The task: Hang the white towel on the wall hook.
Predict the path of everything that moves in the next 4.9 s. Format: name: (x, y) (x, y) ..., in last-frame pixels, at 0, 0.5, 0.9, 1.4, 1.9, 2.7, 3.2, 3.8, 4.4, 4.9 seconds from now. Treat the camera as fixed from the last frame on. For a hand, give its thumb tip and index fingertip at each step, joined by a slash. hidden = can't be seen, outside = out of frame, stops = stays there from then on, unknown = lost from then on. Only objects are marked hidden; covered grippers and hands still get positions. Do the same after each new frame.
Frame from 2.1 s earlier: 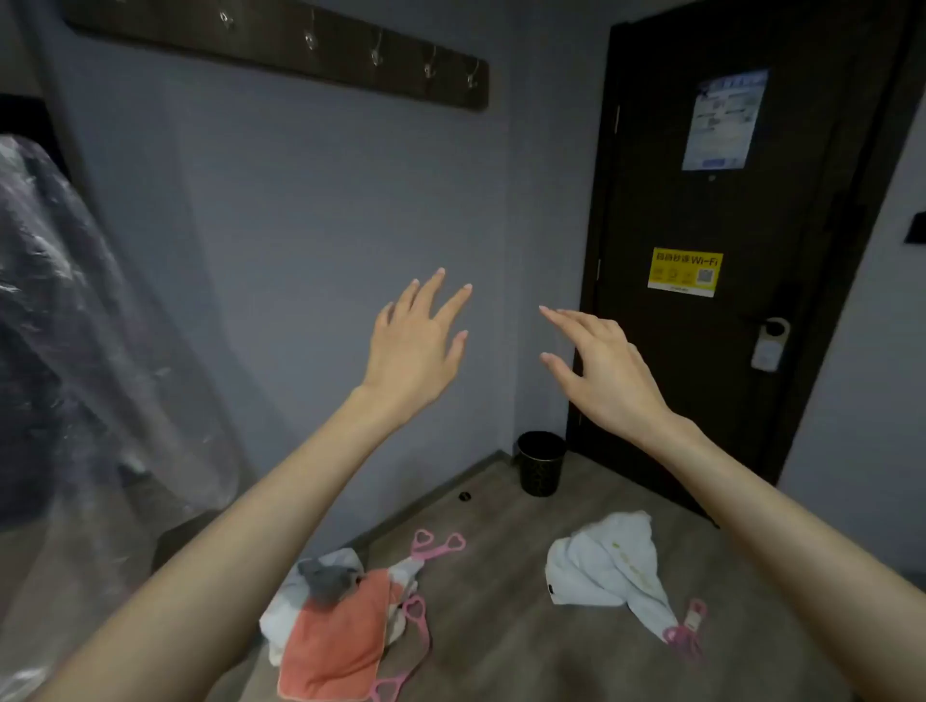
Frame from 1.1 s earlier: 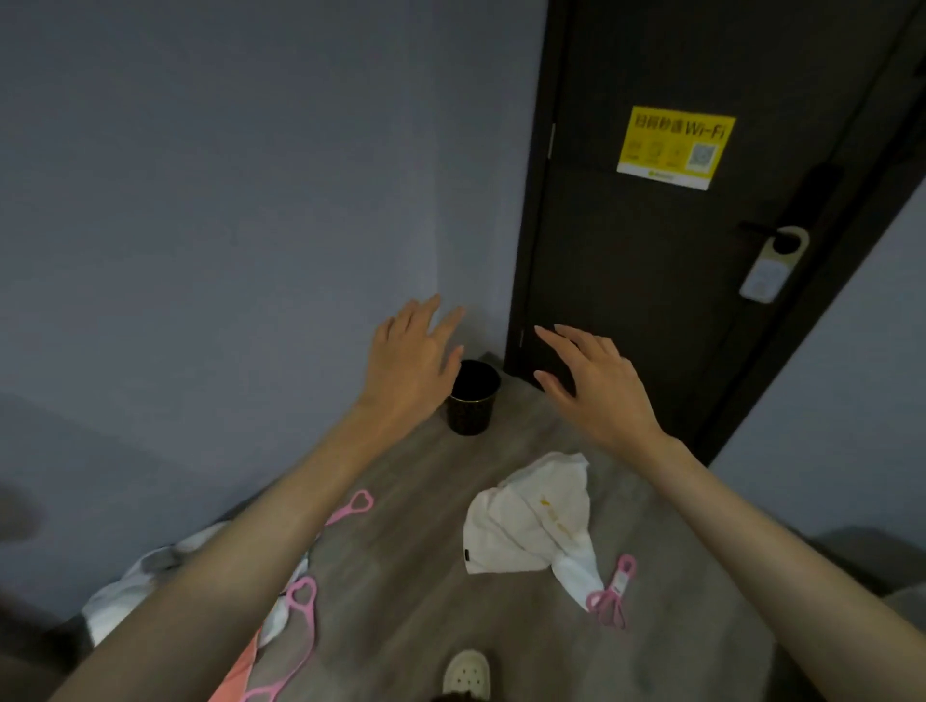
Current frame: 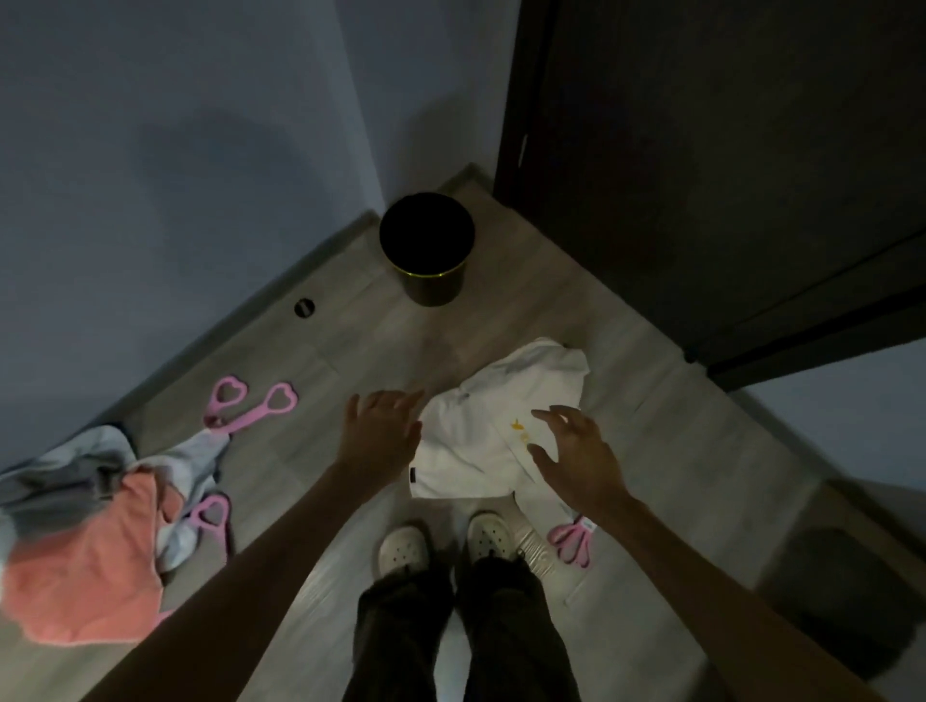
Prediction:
white towel: (495, 430) (495, 430) (493, 441) (491, 439) (456, 429) (439, 427) (415, 373) hidden hidden hidden
left hand: (419, 418)/(422, 382) (436, 413)/(433, 395) (444, 405)/(440, 388) (432, 391)/(435, 383) (401, 381)/(402, 369) (362, 378)/(364, 377) (334, 263)/(326, 265) unknown
right hand: (530, 443)/(535, 408) (480, 425)/(483, 403) (476, 409)/(479, 390) (496, 404)/(498, 405) (450, 399)/(452, 384) (421, 378)/(421, 373) (410, 269)/(421, 257) unknown

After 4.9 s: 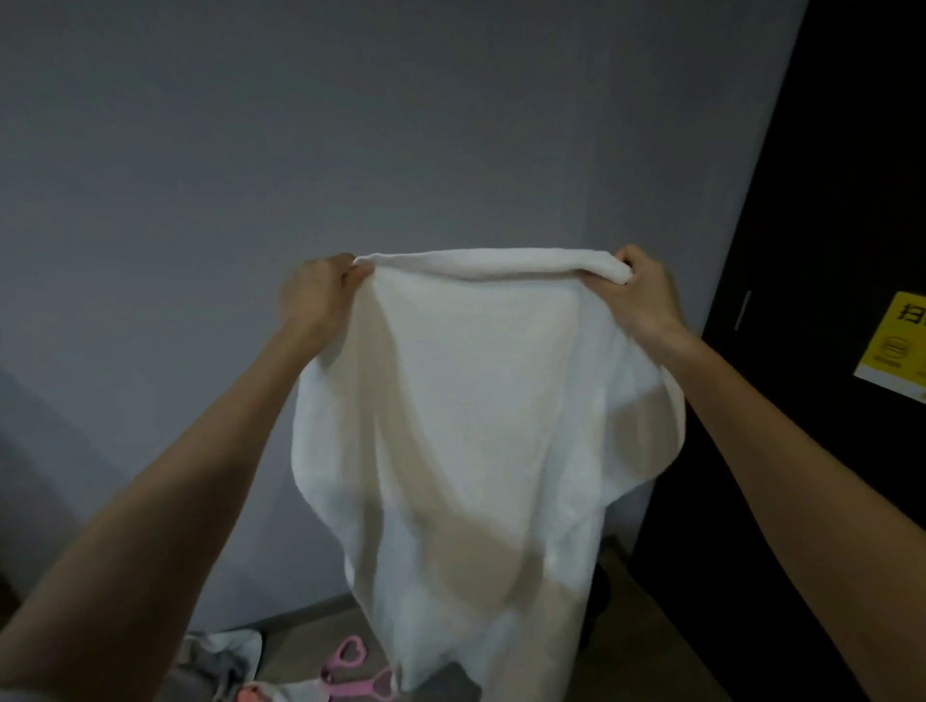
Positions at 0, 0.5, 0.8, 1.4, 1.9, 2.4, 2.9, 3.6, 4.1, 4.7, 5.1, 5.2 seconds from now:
white towel: (485, 456) (516, 483) (545, 443) (550, 442) (506, 467) (544, 444) (523, 439) (544, 488) (546, 487) (540, 482) (515, 491) (512, 498)
left hand: (364, 259)/(349, 286) (512, 250)/(505, 275) (519, 399)/(470, 327) (517, 331)/(502, 306) (553, 335)/(517, 296) (500, 376)/(482, 346) (528, 295)/(534, 294) (526, 375)/(521, 384) (495, 341)/(503, 350) (520, 295)/(516, 299) (402, 371)/(406, 380) (396, 352)/(398, 372)
right hand: (581, 271)/(610, 280) (501, 314)/(515, 308) (551, 262)/(566, 259) (587, 295)/(622, 219) (563, 300)/(558, 304) (582, 269)/(579, 264) (558, 325)/(556, 295) (570, 300)/(568, 305) (625, 323)/(623, 317) (566, 252)/(549, 264) (615, 248)/(601, 260) (614, 278)/(604, 293)

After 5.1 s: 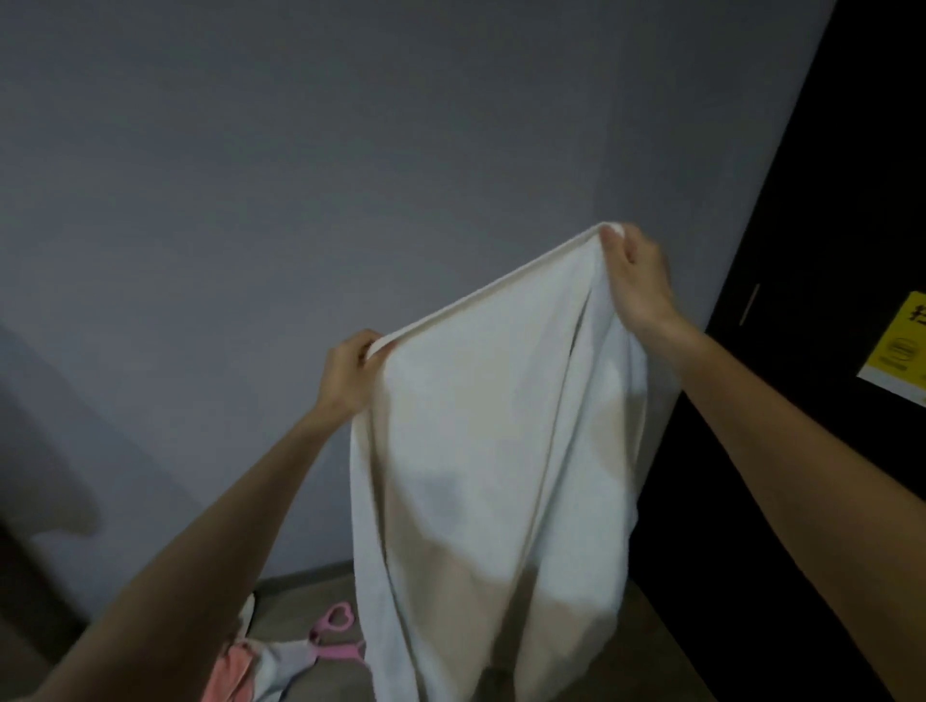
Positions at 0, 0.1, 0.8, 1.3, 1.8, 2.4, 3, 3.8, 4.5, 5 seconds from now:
white towel: (495, 470) (491, 477) (413, 490) (308, 489) (97, 562) (108, 441) (87, 255) (240, 122) (455, 86) (479, 66)
left hand: (388, 345)/(393, 355) (382, 326)/(384, 346) (403, 241)/(395, 241) (136, 225)/(157, 239) (50, 381)/(58, 399) outside outside outside outside outside
right hand: (611, 226)/(597, 239) (609, 259)/(598, 275) (470, 232)/(454, 238) (334, 206)/(321, 211) (197, 381)/(202, 403) (87, 225)/(136, 252) (11, 60)/(36, 86) outside outside outside

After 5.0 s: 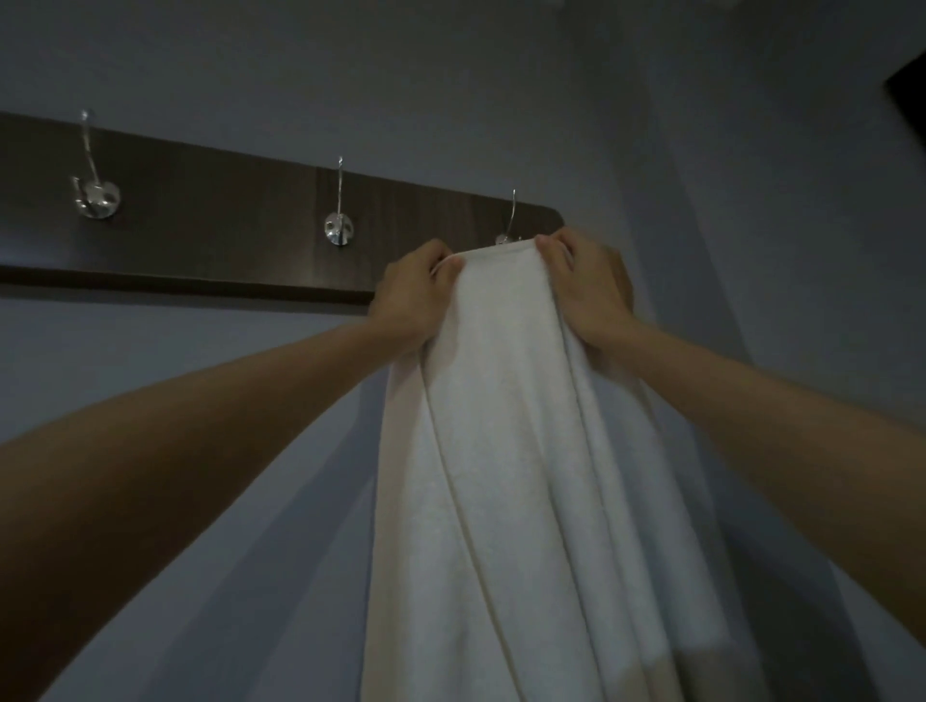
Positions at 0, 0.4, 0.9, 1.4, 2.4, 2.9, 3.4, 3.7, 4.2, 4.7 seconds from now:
white towel: (528, 492) (516, 430) (517, 434) (527, 484) (564, 640) outside outside outside stops
left hand: (460, 255)/(457, 273) (473, 209)/(466, 220) (489, 225)/(473, 234) (499, 284)/(497, 279) (520, 550)/(491, 490) outside outside outside unknown
right hand: (547, 235)/(547, 263) (551, 209)/(552, 232) (546, 233)/(548, 234) (554, 281)/(543, 279) (549, 471)/(568, 416) (608, 685)/(616, 611) outside outside unknown

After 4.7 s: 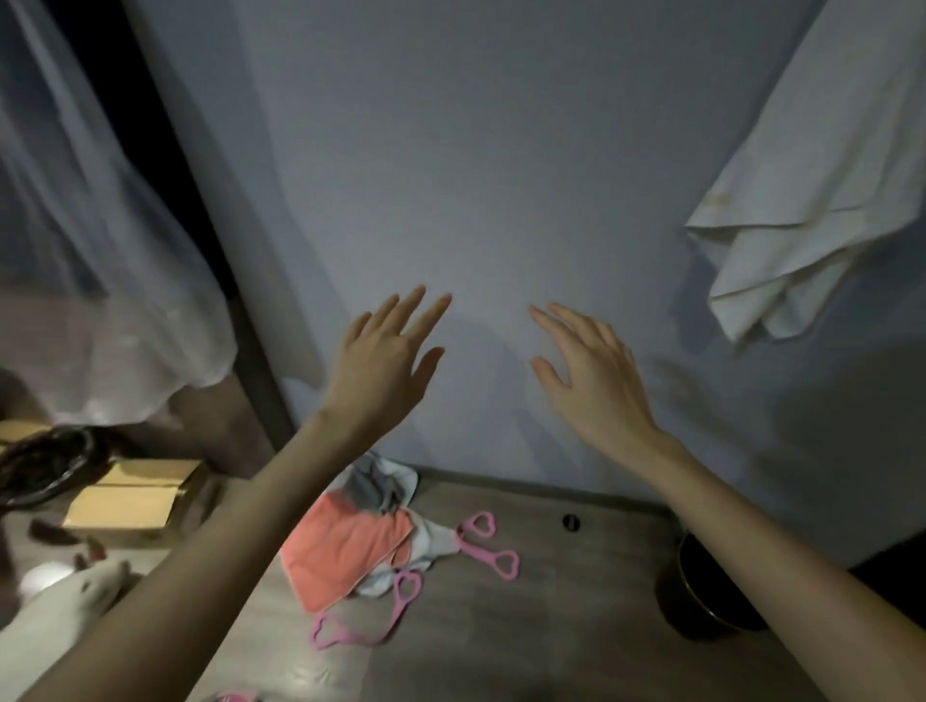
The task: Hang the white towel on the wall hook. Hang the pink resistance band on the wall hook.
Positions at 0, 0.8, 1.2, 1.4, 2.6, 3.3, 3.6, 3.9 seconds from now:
pink resistance band with heart handles: (382, 637) (382, 637) (382, 637) (382, 637) (372, 632) (359, 566) (362, 496) (333, 386)
left hand: (441, 347)/(443, 290) (331, 424)/(330, 392) (339, 474)/(339, 454) (356, 506)/(357, 487) (378, 552)/(381, 542) (378, 531)/(381, 534) (363, 477)/(361, 476) (347, 368)/(342, 364)
right hand: (537, 355)/(536, 304) (404, 423)/(402, 403) (392, 465)/(390, 456) (394, 499)/(392, 493) (400, 579)/(400, 574) (383, 536)/(384, 528) (371, 480)/(369, 473) (357, 368)/(352, 357)

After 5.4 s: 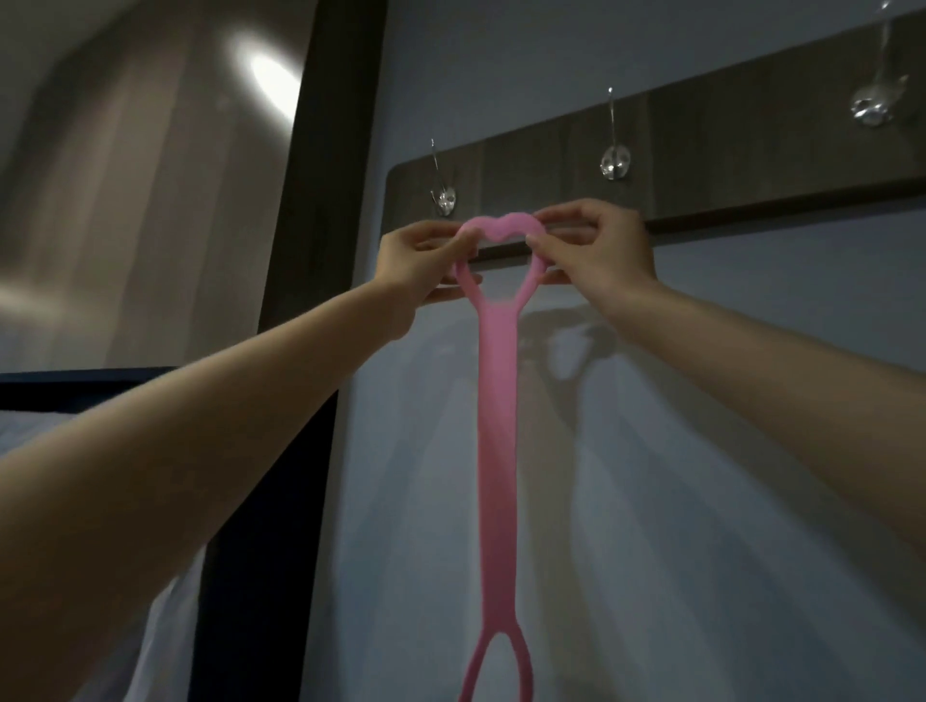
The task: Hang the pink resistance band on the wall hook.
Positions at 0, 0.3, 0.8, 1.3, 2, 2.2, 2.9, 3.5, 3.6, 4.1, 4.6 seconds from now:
pink resistance band with heart handles: (498, 456) (391, 379) (347, 309) (376, 300) (376, 329) (380, 330) (447, 257) (447, 257) (447, 257) (447, 257) hidden
left hand: (480, 236)/(474, 234) (435, 182)/(435, 179) (406, 133)/(404, 141) (405, 136)/(404, 142) (411, 199)/(411, 195) (416, 204)/(404, 192) (421, 219)/(405, 163) (760, 484)/(691, 310) outside/(821, 415) unknown
right hand: (529, 239)/(536, 221) (484, 189)/(489, 171) (441, 134)/(451, 126) (443, 128)/(451, 122) (438, 175)/(455, 167) (442, 173)/(457, 167) (452, 198)/(458, 151) outside unknown

